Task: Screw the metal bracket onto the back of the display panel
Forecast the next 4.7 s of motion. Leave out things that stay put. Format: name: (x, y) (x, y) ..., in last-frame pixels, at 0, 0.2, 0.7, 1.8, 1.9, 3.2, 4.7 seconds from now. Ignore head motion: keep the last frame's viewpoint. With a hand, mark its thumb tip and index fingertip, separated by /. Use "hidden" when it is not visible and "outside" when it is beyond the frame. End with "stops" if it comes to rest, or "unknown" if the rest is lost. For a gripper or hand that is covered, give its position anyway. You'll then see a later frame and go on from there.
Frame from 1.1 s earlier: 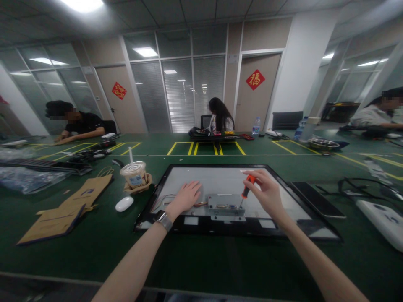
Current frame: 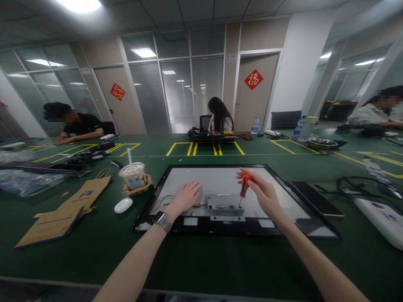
right hand: (247, 180)/(240, 171) (242, 183)/(240, 175) (243, 183)/(240, 177) (249, 180)/(244, 180) stops

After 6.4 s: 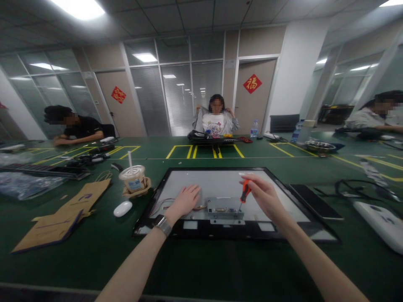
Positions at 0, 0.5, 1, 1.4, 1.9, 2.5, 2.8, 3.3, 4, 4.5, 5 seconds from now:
right hand: (248, 182)/(242, 178) (248, 183)/(242, 180) (250, 182)/(244, 181) (249, 183)/(245, 184) (246, 183)/(246, 181) (240, 187)/(240, 178) (241, 186)/(242, 175) (242, 186)/(241, 174) (245, 182)/(240, 174) (240, 188)/(240, 180) (245, 188)/(239, 180)

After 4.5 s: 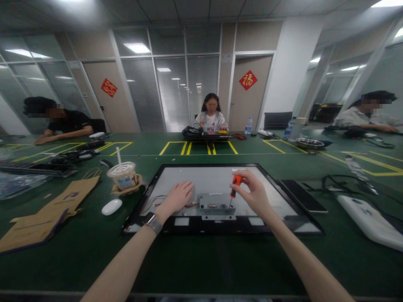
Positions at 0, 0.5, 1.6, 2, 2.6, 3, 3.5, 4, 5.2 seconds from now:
right hand: (231, 184)/(232, 176) (237, 184)/(231, 176) (238, 180)/(233, 175) (236, 182)/(232, 175) (241, 178)/(231, 171) stops

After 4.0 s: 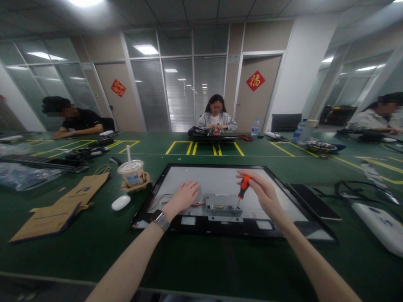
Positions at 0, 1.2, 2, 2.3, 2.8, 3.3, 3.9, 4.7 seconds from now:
right hand: (248, 180)/(240, 175) (249, 182)/(241, 180) (248, 184)/(248, 186) (249, 180)/(243, 178) (245, 183)/(243, 181) (244, 183)/(240, 177) (249, 180)/(241, 177) (242, 186)/(243, 182)

